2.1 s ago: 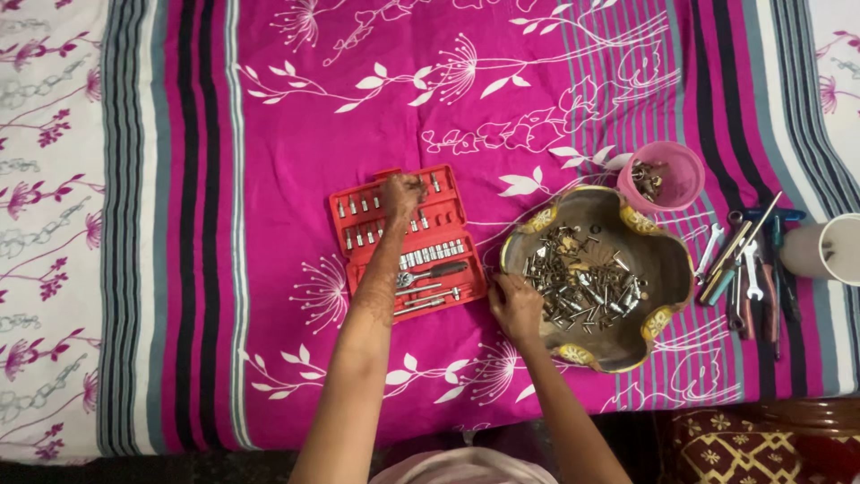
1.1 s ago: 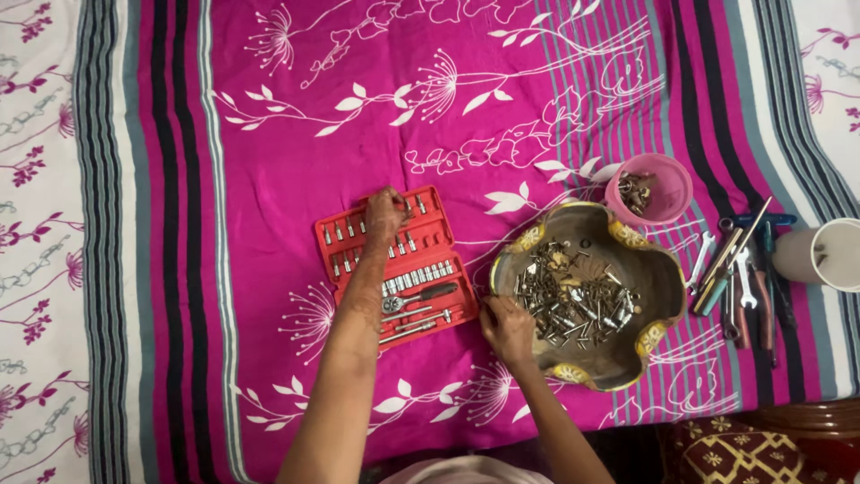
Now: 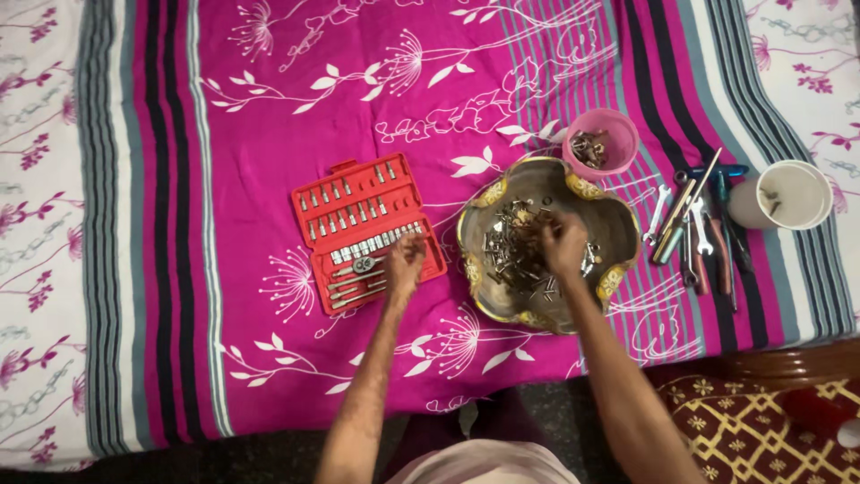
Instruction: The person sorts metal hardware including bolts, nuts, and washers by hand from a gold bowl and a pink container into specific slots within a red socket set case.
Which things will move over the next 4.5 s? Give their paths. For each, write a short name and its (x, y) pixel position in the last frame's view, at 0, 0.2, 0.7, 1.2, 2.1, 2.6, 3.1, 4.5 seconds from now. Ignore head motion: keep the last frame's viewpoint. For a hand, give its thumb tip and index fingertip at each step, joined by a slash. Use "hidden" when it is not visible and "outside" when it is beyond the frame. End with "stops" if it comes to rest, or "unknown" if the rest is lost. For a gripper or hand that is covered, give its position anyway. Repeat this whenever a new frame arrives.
left hand: (426, 248)/(425, 235) (442, 274)/(439, 263) (496, 295)/(498, 284) (490, 284)/(489, 278) (493, 282)/(492, 276) (496, 282)/(493, 278) (508, 270)/(511, 261) (486, 279)/(487, 267)
right hand: (547, 224)/(551, 210) (567, 220)/(566, 209) (611, 218)/(605, 220) (791, 203)/(787, 205) (591, 236)/(589, 228) (593, 238)/(594, 230) (577, 230)/(571, 230) (589, 233)/(593, 235)

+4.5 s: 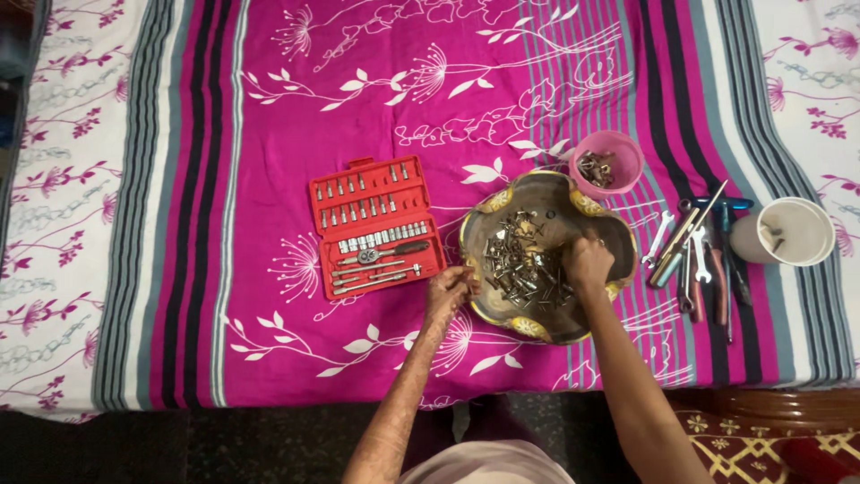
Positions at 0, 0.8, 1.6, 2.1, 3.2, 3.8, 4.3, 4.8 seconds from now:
small silver hex key: hidden (480, 270) (351, 280) (325, 256) hidden hidden hidden hidden
left hand: (467, 279)/(470, 269) (475, 254)/(473, 246) (343, 264)/(344, 263) (321, 240)/(324, 238) (348, 243)/(350, 235) (410, 281)/(412, 273) (422, 285)/(424, 276) (430, 281)/(431, 273)
right hand: (573, 246)/(577, 248) (484, 261)/(477, 258) (418, 275)/(414, 270) (465, 273)/(462, 272) (488, 268)/(485, 264) (499, 230)/(506, 228) (496, 229)/(502, 225) (532, 214)/(531, 215)

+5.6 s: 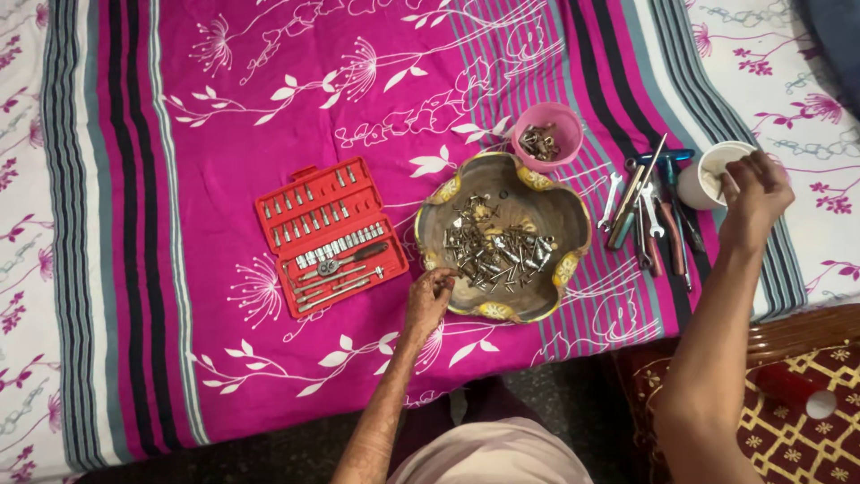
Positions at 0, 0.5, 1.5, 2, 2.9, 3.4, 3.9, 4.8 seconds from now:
handful of small screws and nuts: hidden hidden hidden hidden hidden hidden (546, 220) (521, 215)
left hand: (452, 281)/(455, 275) (447, 287)/(453, 277) (454, 287)/(458, 279) (514, 247)/(500, 220) (482, 227)/(484, 216) (525, 144)/(524, 125) (527, 229)/(532, 208) (518, 212)/(512, 203)
right hand: (745, 166)/(752, 154) (488, 261)/(480, 243) (542, 218)/(538, 212) (527, 234)/(521, 220) (533, 255)/(526, 233) (528, 268)/(527, 249) (554, 230)/(551, 216) (529, 229)/(531, 210)

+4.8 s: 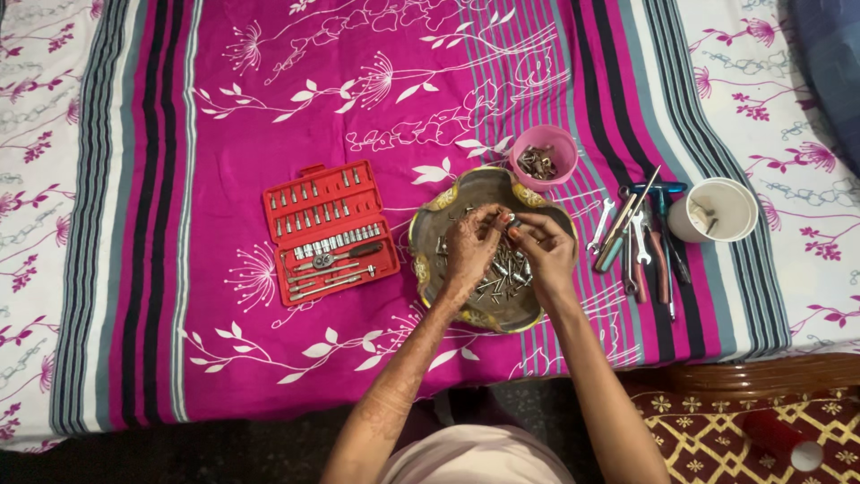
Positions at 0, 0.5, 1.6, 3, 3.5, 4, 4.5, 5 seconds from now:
handful of small screws and nuts: (508, 221) (503, 223) (481, 228) (493, 237) (489, 241) (487, 245) (492, 233) (499, 237)
left hand: (505, 218)/(501, 210) (505, 224)/(506, 226) (490, 223)/(494, 219) (466, 220)/(504, 220) (474, 225)/(498, 220) (469, 231)/(495, 230) (474, 215)/(499, 213) (488, 225)/(510, 222)
right hand: (515, 234)/(518, 217) (512, 239)/(517, 226) (550, 220)/(540, 213) (539, 225)/(533, 213) (490, 261)/(495, 242) (542, 172)/(548, 161) (510, 227)/(505, 208) (501, 227)/(495, 221)

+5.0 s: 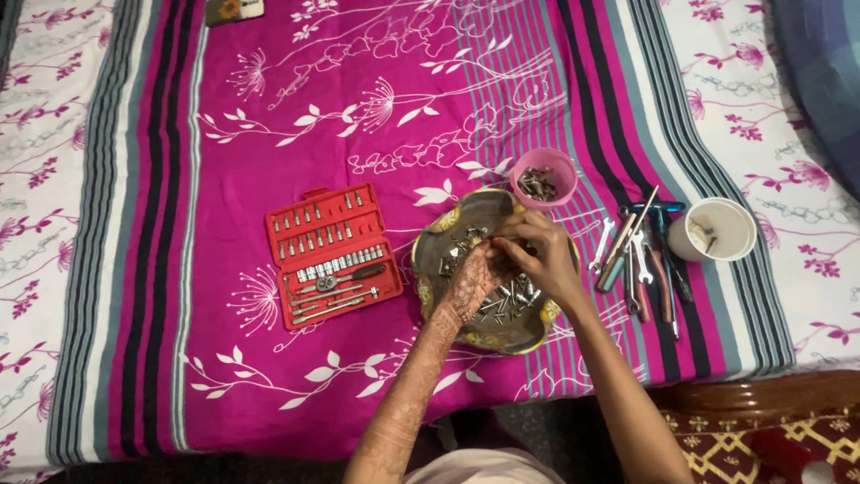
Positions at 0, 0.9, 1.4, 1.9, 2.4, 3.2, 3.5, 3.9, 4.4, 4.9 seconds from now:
handful of small screws and nuts: (499, 252) (514, 260) (508, 263) (496, 266) (490, 262) (488, 259) (483, 261) (498, 259) (501, 257) (495, 277)
left hand: (488, 239)/(509, 238) (486, 230)/(528, 235) (478, 231)/(522, 235) (471, 234)/(516, 239) (460, 226)/(510, 229) (452, 222)/(507, 223) (447, 222)/(502, 224) (463, 218)/(517, 221) (461, 217)/(513, 214) (472, 243)/(506, 251)
right hand: (500, 242)/(495, 235) (610, 228)/(608, 215) (527, 257)/(522, 242) (565, 208)/(564, 199) (547, 215)/(542, 201) (558, 220)/(556, 207) (676, 207)/(680, 193) (661, 217)/(662, 203) (523, 248)/(517, 235) (509, 289)/(508, 278)

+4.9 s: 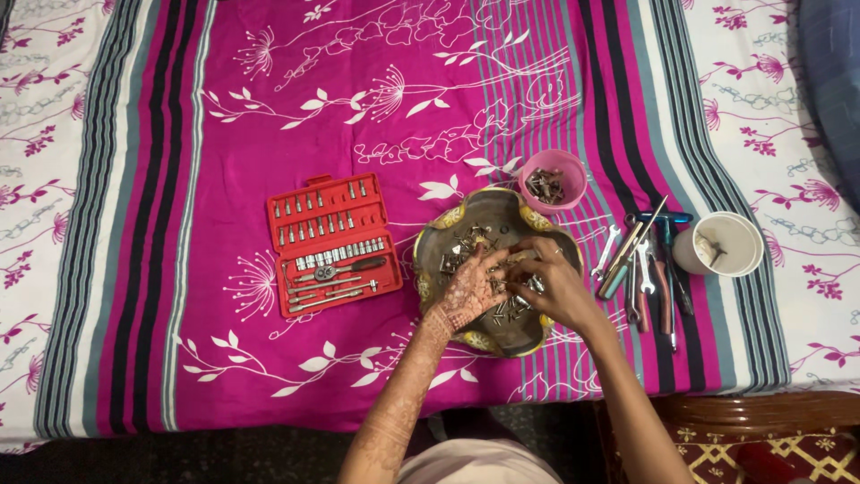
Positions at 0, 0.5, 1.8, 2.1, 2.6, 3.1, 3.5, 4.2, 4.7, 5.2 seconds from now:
handful of small screws and nuts: (499, 278) (481, 279) (498, 255) (506, 255) (503, 259) (495, 257) (493, 248) (482, 255) (471, 259) (502, 259)
left hand: (478, 243)/(511, 253) (457, 244)/(497, 248) (462, 212)/(512, 197) (491, 224)/(518, 199) (507, 249)/(518, 207) (470, 225)/(506, 215) (441, 215)/(499, 203) (436, 224)/(489, 209) (427, 228)/(474, 211) (455, 222)/(507, 210)
right hand: (512, 292)/(512, 281) (567, 244)/(565, 225) (504, 262)/(510, 247) (515, 258)/(513, 246) (522, 250)/(526, 238) (596, 195)/(595, 192) (560, 205)/(559, 198) (513, 254)/(516, 241) (546, 215)/(547, 206) (505, 271)/(507, 255)

